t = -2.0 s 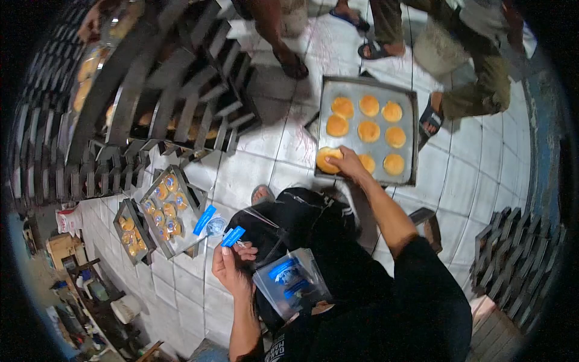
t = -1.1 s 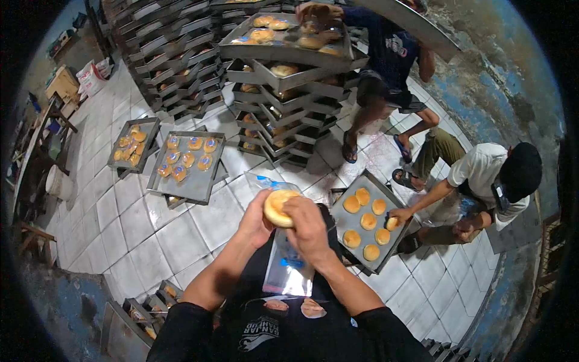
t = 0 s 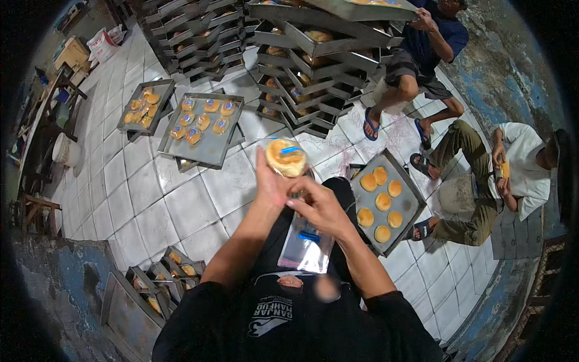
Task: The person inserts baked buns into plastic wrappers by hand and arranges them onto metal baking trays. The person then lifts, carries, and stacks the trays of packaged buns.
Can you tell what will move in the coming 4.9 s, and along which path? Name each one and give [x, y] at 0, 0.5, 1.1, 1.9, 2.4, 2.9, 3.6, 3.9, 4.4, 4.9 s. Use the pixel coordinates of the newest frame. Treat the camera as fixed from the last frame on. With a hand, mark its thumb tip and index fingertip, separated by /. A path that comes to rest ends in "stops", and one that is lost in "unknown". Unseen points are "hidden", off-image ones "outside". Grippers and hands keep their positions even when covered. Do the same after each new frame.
round golden bun: [286, 157] [288, 166] [300, 185] [304, 202] [357, 194] stops
clear wrapper with blue label: [288, 157] [291, 166] [300, 183] [304, 201] [357, 194] stops
misshapen golden bun: [380, 175] [380, 175] [380, 175] [380, 175] [380, 175] [380, 175] [383, 188] [392, 180] [355, 175] [312, 183]
stack of clear plastic wrappers: [307, 245] [307, 245] [307, 245] [307, 245] [305, 237] [299, 238] [309, 218] [312, 222] [310, 237] [310, 237]
left hand: [260, 147]/[289, 144] [268, 149]/[289, 147] [286, 156]/[297, 162] [298, 183]/[298, 189] [322, 208]/[324, 187] [319, 202]/[316, 190] [320, 197]/[322, 184] [324, 201]/[324, 187] [339, 184]/[337, 162] [306, 189]/[303, 173]
right hand: [291, 200]/[297, 197] [287, 211]/[300, 214] [319, 166]/[319, 166] [327, 204]/[329, 196] [355, 222]/[358, 221] [388, 179]/[388, 181] [389, 189]/[386, 188] [399, 180]/[396, 181] [371, 180]/[367, 177] [336, 194]/[330, 179]

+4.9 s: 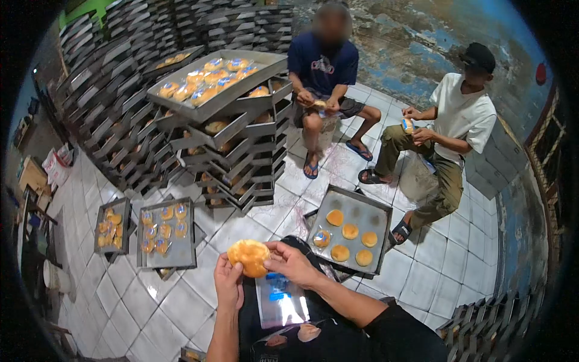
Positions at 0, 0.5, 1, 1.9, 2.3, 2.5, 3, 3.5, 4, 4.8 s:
misshapen golden bun: [249, 258] [267, 226] [230, 267] hidden hidden hidden hidden hidden hidden hidden
round golden bun: [340, 253] [340, 253] [340, 253] [340, 253] [340, 253] [340, 253] [334, 250] [306, 226] [241, 263] [228, 243]
clear wrapper with blue label: hidden hidden hidden hidden [284, 288] [228, 240] [238, 235] [236, 231] [228, 239] [224, 246]
left hand: [242, 266]/[237, 253] [268, 252]/[249, 227] [219, 272]/[224, 260] [263, 297]/[261, 286] [265, 302]/[269, 296] [242, 252]/[246, 256] [247, 245]/[248, 249] [233, 238]/[239, 239] [225, 248]/[240, 245] [201, 246]/[224, 234]
right hand: [265, 260]/[259, 249] [276, 236]/[276, 229] [282, 255]/[279, 249] [288, 280]/[285, 263] [304, 280]/[300, 276] [332, 257]/[338, 252] [332, 247]/[341, 244] [309, 232]/[307, 221] [254, 276]/[243, 261] [240, 304]/[238, 300]

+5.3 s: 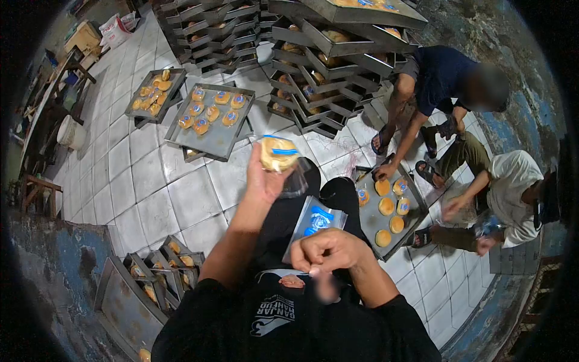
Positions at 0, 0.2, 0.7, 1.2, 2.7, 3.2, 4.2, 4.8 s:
round golden bun: [279, 153] [289, 161] [294, 195] [310, 231] [300, 197] [295, 191] [370, 218] [370, 218]
clear wrapper with blue label: [280, 156] [290, 163] [292, 190] [312, 227] [300, 193] [295, 192] [370, 218] [370, 218]
stack of clear plastic wrappers: [314, 230] [314, 230] [314, 230] [314, 230] [314, 230] [314, 230] [310, 242] [305, 230]
left hand: [255, 143]/[278, 138] [265, 149]/[288, 145] [278, 163]/[299, 164] [302, 186]/[304, 175] [287, 161]/[291, 169] [277, 186]/[277, 195] [298, 234]/[312, 217] [308, 222]/[306, 224]
right hand: [300, 246]/[311, 243] [290, 203]/[300, 204] [319, 190]/[321, 183] [327, 179]/[323, 179] [327, 178]/[328, 182] [317, 206]/[317, 206] [332, 232]/[345, 208] [333, 234]/[342, 222]

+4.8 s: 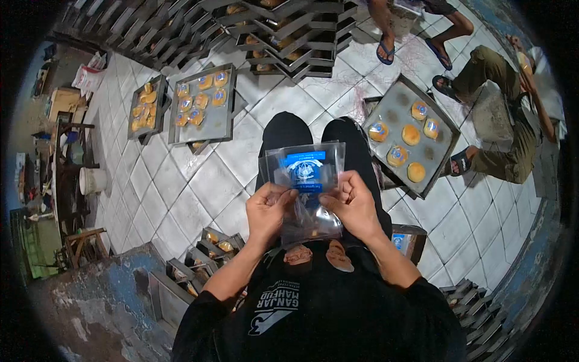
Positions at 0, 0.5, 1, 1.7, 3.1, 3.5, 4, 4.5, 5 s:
round golden bun: [416, 172] [416, 172] [416, 172] [409, 158] [275, 108] [249, 109] [281, 129] [302, 128] [301, 111]
clear wrapper with blue label: [308, 172] [335, 147] [231, 125] [236, 110] [291, 99] [265, 107] [294, 127] [309, 124] [306, 110]
stack of clear plastic wrappers: [303, 195] [306, 208] [306, 201] stops
left hand: [291, 190]/[289, 193] [283, 205]/[281, 204] [275, 124]/[281, 129] [272, 112]/[278, 116] [230, 117]/[255, 100] [204, 118]/[230, 100] [215, 131]/[241, 116] [243, 108]/[256, 113] [223, 115]/[238, 122]
right hand: [324, 197]/[334, 178] [360, 176]/[354, 176] [396, 165]/[396, 168] [407, 156]/[411, 159] [269, 152]/[257, 135] [261, 214]/[266, 205] [273, 174]/[274, 150] [284, 112]/[281, 117] [288, 95]/[299, 115]

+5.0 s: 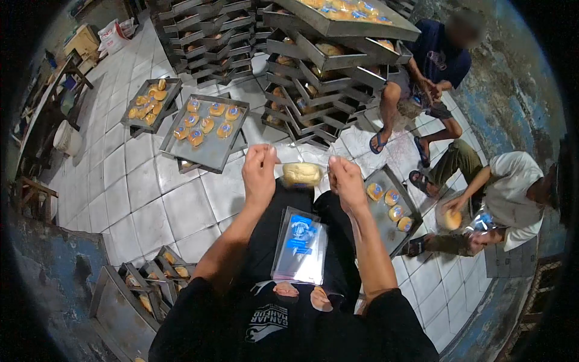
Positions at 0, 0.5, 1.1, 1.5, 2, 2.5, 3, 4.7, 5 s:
round golden bun: [301, 173] [308, 208] [387, 242] [387, 242] [387, 242] [387, 242] [387, 242] hidden hidden
clear wrapper with blue label: [301, 173] [307, 208] [387, 242] [387, 242] [387, 242] [387, 242] [387, 242] hidden hidden
packaged bun with blue label: [224, 129] [224, 129] [224, 129] [224, 129] [224, 129] [225, 129] [292, 142] hidden hidden
clear wrapper with blue label: hidden hidden hidden hidden hidden hidden hidden [336, 248] [319, 189]
stack of clear plastic wrappers: [300, 246] [300, 246] [311, 252] [302, 249] [296, 220] [302, 215] [318, 227] [303, 254] [300, 252]
left hand: [273, 156]/[279, 167] [301, 192]/[302, 188] [294, 242]/[304, 236] [271, 206]/[266, 183] [226, 144]/[225, 145] [225, 137]/[227, 139] [256, 140]/[264, 147] [306, 252]/[312, 245] [312, 209]/[313, 210]
right hand: [329, 164]/[330, 181] [331, 219]/[336, 205] [334, 254]/[352, 228] [318, 238]/[331, 211] [318, 206]/[329, 191] [315, 204]/[328, 193] [355, 172]/[345, 165] [338, 260]/[341, 249] [360, 243]/[361, 239]

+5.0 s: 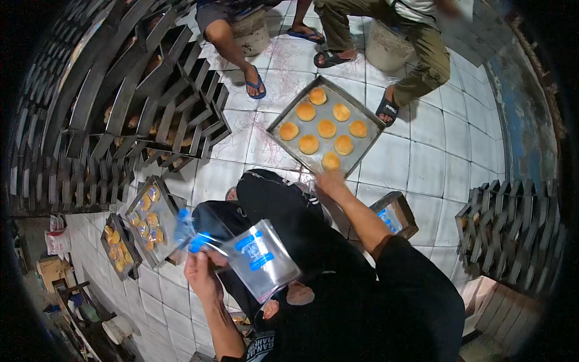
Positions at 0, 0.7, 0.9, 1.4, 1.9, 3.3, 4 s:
round golden bun: [331, 162] [330, 162] [319, 165] [302, 129] [208, 246] [209, 239] [221, 221]
clear wrapper with blue label: [193, 232] [184, 220] [184, 218] [186, 209] [182, 202] [218, 223] [227, 216]
left hand: [204, 253]/[209, 249] [193, 224]/[196, 224] [194, 221]/[198, 223] [189, 225]/[197, 221] [174, 222]/[182, 219] [163, 265]/[175, 247] [187, 261]/[196, 263]
right hand: [316, 185]/[315, 179] [328, 157]/[337, 158] [316, 164]/[325, 158] [303, 133]/[307, 122] [226, 266]/[206, 260] [195, 274]/[184, 265] [211, 238]/[225, 246]

